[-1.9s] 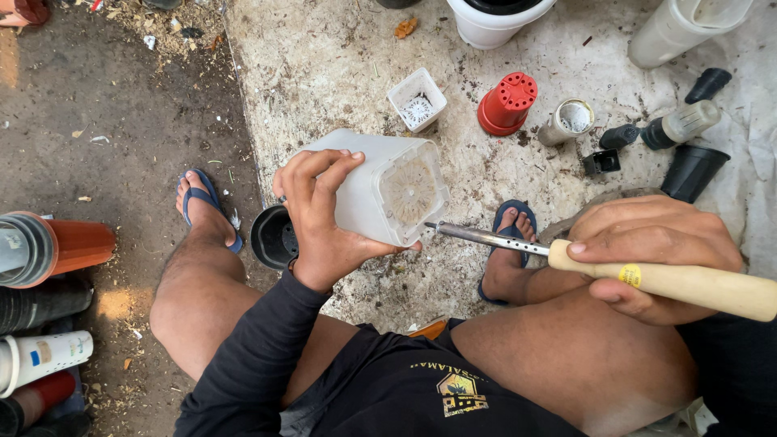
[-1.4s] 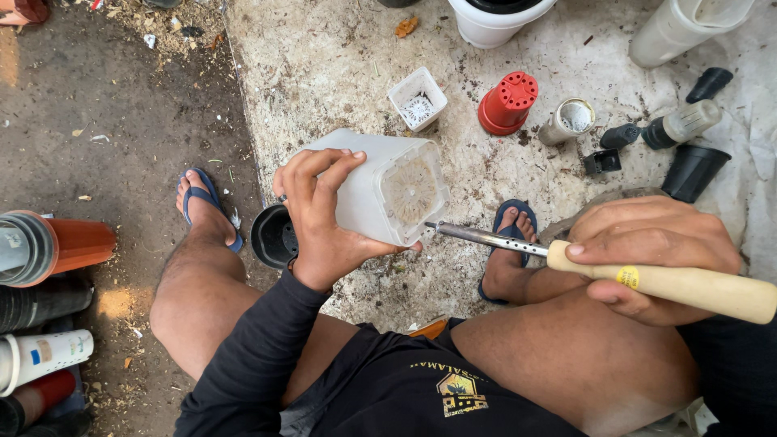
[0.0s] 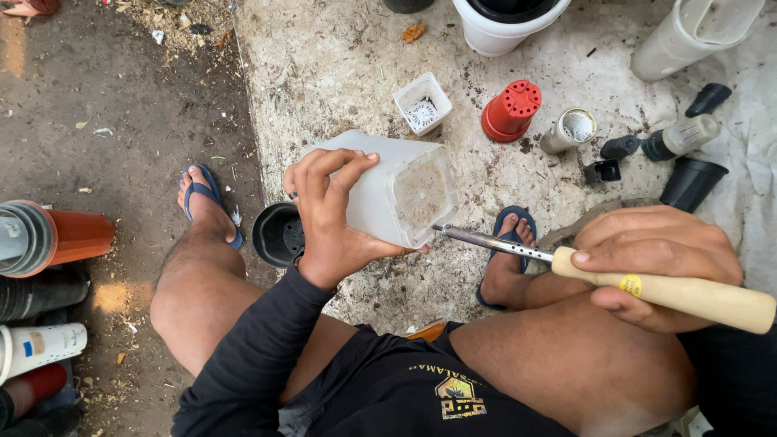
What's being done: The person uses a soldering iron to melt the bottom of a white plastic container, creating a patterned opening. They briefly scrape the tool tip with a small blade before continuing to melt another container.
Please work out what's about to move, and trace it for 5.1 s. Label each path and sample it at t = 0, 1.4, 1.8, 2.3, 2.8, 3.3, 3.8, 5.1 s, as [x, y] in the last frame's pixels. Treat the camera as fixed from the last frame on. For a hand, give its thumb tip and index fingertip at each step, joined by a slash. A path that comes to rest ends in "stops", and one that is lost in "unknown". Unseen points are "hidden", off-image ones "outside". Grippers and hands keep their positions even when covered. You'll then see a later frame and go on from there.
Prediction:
translucent white square plastic pot: [382, 192] [403, 195] stops
soldering iron with wooden handle: [599, 269] [648, 254] [621, 251] [617, 250] [616, 255] [614, 254] [611, 254] [608, 253]
left hand: [426, 246]/[371, 161] [424, 249]/[387, 165] [424, 252]/[396, 168] [425, 249]/[399, 169] [426, 249]/[400, 169] [428, 251]/[400, 173] stops
right hand: [596, 290]/[594, 256] [699, 295]/[676, 242] [650, 288]/[639, 239] [640, 282]/[631, 237] [628, 285]/[625, 240] [624, 286]/[620, 238] [619, 289]/[616, 239] [606, 281]/[607, 236]

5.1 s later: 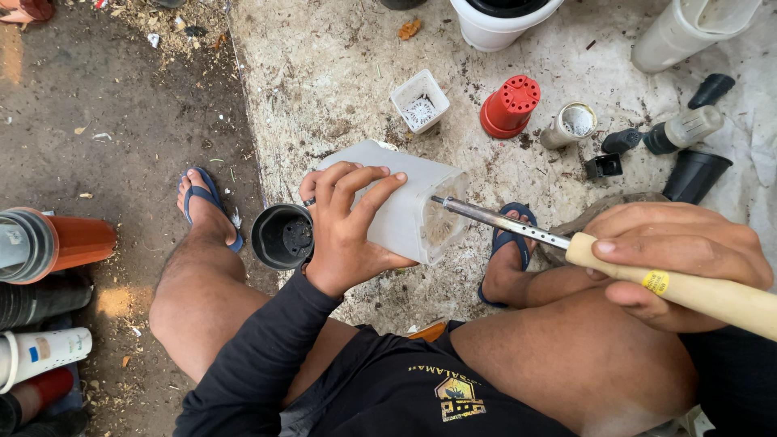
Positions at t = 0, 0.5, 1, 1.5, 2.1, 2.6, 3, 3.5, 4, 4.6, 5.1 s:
soldering iron with wooden handle: [609, 260] [608, 258] [598, 261] [614, 269] [614, 272] [610, 275] stops
right hand: [609, 287]/[608, 242] [607, 289]/[607, 242] [593, 288]/[603, 243] [637, 306]/[626, 256] [634, 313]/[620, 260] [625, 317]/[615, 265] [620, 314]/[613, 262] [612, 306]/[607, 259] stops

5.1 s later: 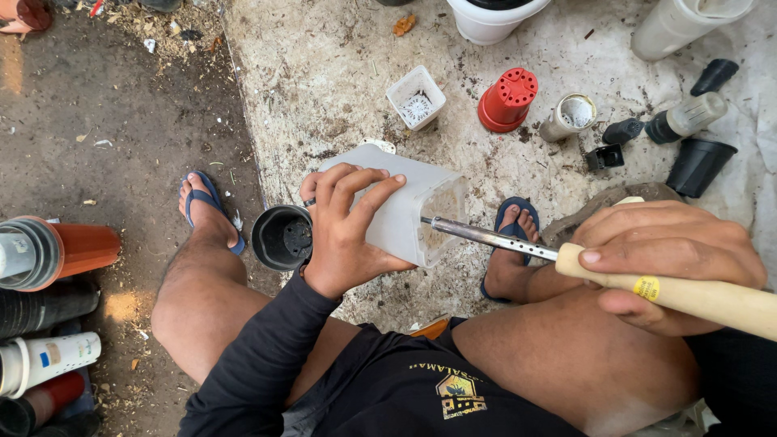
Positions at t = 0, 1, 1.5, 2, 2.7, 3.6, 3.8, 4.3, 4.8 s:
soldering iron with wooden handle: [600, 268] [673, 233] [638, 247] [632, 244] [630, 248] [624, 251] [620, 251] [622, 265] [621, 262]
left hand: [424, 257]/[400, 182] [424, 257]/[389, 179] [421, 263]/[381, 185] [425, 261]/[384, 185] [424, 261]/[383, 185] [424, 262]/[384, 186] [426, 264]/[382, 187] [427, 269]/[380, 196] [430, 266]/[378, 205]
right hand: [604, 301]/[601, 254] [722, 273]/[694, 219] [665, 286]/[658, 234] [651, 279]/[644, 230] [647, 284]/[645, 235] [627, 281]/[633, 236] [626, 278]/[630, 235] [614, 294]/[628, 246] [610, 291]/[625, 242]

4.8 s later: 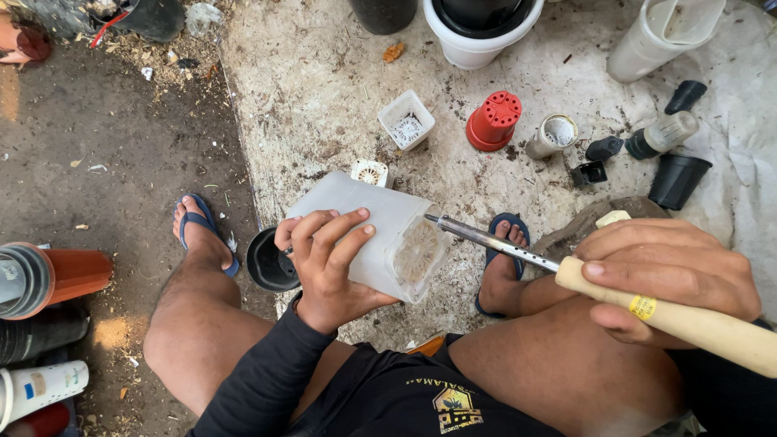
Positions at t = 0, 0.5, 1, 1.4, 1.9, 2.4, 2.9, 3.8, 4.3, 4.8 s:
soldering iron with wooden handle: [600, 285] [595, 286] [592, 285] [589, 284] [587, 285] [626, 275] [605, 276] [597, 272] stops
right hand: [591, 313]/[602, 267] [589, 312]/[599, 266] [585, 305]/[593, 263] [583, 308]/[591, 264] [579, 310]/[588, 263] [637, 302]/[638, 259] [612, 304]/[607, 258] [599, 293]/[600, 254] stops

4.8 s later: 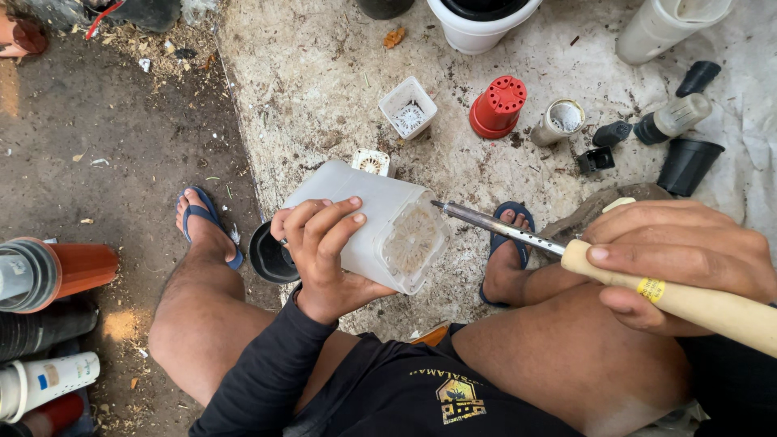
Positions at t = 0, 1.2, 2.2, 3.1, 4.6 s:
translucent white square plastic pot: [369, 226] [369, 225] [371, 227] [371, 224] [351, 215]
left hand: [417, 276]/[359, 220] [418, 279]/[360, 222] [420, 280]/[363, 219] [418, 274]/[359, 216] [403, 261]/[329, 207]
right hand: [603, 291]/[604, 251] [594, 294]/[599, 250] [590, 287]/[596, 244] [586, 282]/[596, 243] [598, 302]/[596, 255]

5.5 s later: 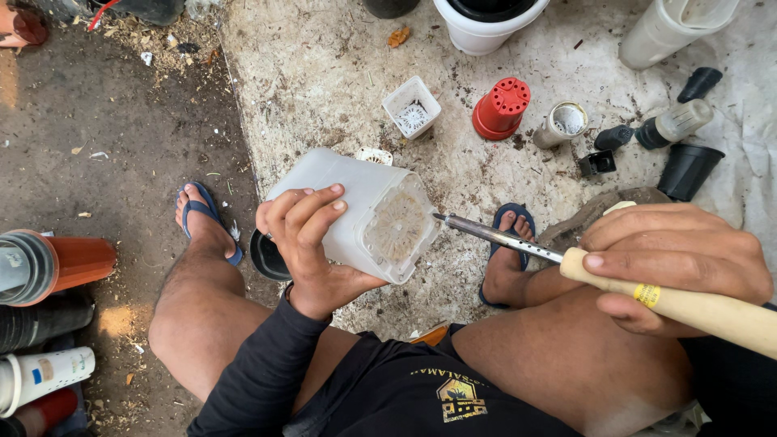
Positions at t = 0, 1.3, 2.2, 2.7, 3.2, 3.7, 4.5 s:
right hand: [598, 303]/[600, 255] [594, 303]/[597, 257] [583, 293]/[595, 255] [583, 294]/[592, 254] [626, 312]/[618, 264] [618, 317]/[609, 269] [607, 312]/[599, 266]

